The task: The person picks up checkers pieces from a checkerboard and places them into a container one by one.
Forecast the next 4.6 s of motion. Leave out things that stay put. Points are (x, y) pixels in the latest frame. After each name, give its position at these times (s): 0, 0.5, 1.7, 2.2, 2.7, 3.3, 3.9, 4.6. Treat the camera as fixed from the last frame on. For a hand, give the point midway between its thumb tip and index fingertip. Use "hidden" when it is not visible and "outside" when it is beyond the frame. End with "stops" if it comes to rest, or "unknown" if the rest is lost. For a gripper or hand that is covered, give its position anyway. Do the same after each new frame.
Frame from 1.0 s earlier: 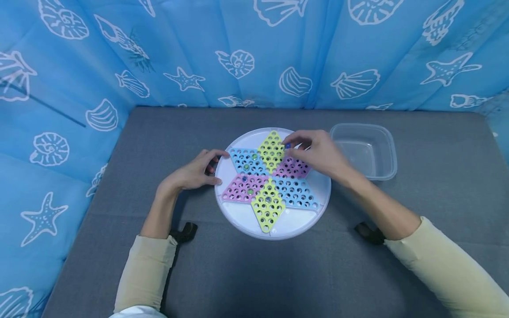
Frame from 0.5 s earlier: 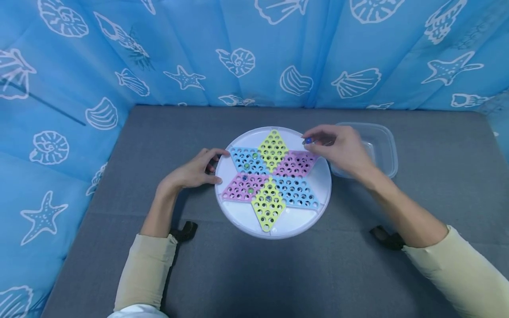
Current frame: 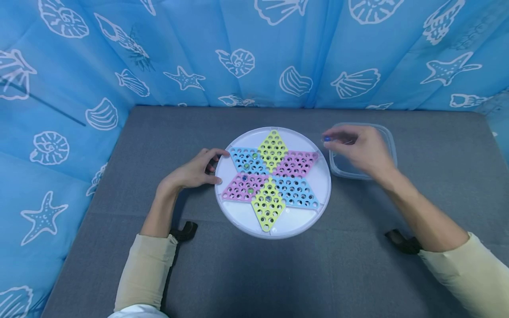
blue glass marble: (328, 139) (341, 139) (337, 142) (335, 144) (337, 142) stops
right hand: (330, 141) (345, 140) (343, 144) (340, 145) (340, 147) (342, 143) (329, 142) (311, 155)

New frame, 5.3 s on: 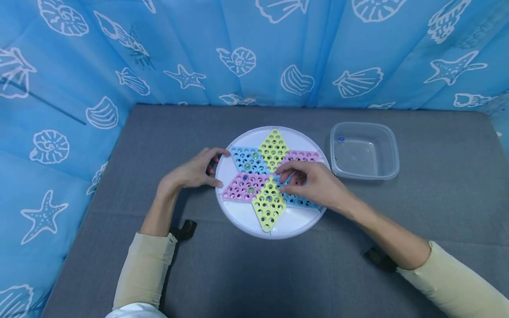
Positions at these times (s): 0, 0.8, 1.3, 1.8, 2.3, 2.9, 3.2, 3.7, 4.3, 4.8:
clear glass marble: (269, 199) (269, 199) (269, 199) (269, 196) (278, 184) (293, 173) (302, 168) (321, 157) (339, 146) (343, 143)
right hand: (283, 183) (275, 199) (272, 201) (273, 199) (283, 186) (298, 175) (307, 171) (324, 157) (343, 146) (347, 142)

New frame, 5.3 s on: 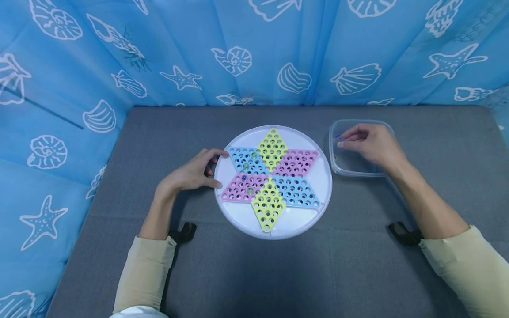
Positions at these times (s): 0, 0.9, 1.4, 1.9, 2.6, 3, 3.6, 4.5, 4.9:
right hand: (346, 141) (339, 146) (339, 146) (341, 143) (318, 153) (297, 165) (271, 178) (256, 187) (253, 192)

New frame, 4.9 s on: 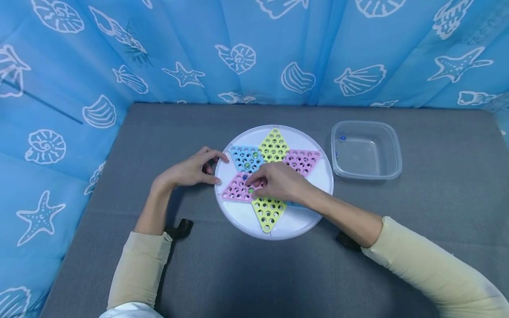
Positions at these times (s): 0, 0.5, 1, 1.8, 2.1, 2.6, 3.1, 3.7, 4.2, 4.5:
green glass marble: (251, 190) (251, 190) (252, 188) (263, 181) (272, 179) (289, 169) (308, 160) (331, 146) (340, 142) (341, 144)
right hand: (254, 192) (252, 193) (254, 190) (266, 183) (277, 180) (292, 172) (312, 161) (333, 148) (345, 141) (345, 143)

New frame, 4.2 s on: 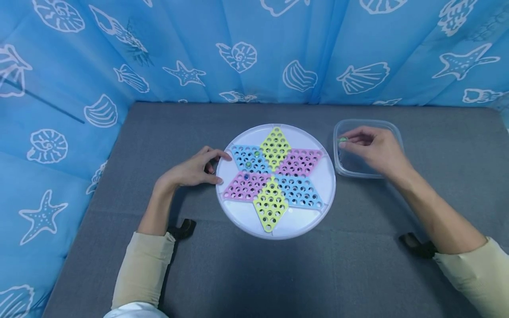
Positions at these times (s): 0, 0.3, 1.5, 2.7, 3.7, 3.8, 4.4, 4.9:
right hand: (347, 140) (348, 142) (344, 146) (341, 134) (294, 146) (290, 147) (271, 150) (265, 150)

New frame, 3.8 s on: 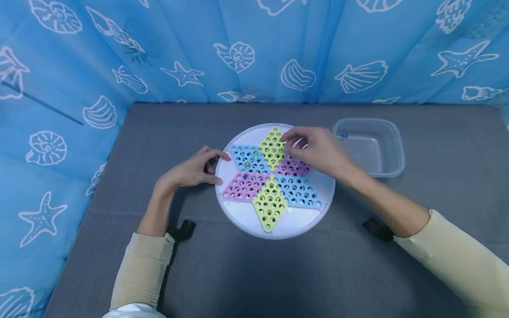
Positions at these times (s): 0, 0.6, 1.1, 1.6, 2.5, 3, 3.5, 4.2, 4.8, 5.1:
green glass marble: (256, 154) (256, 154) (256, 154) (256, 154) (258, 152) (263, 152) (274, 154) (294, 148) (317, 139) (330, 136)
right hand: (289, 147) (270, 149) (264, 150) (260, 155) (261, 154) (267, 155) (278, 157) (299, 152) (322, 141) (334, 138)

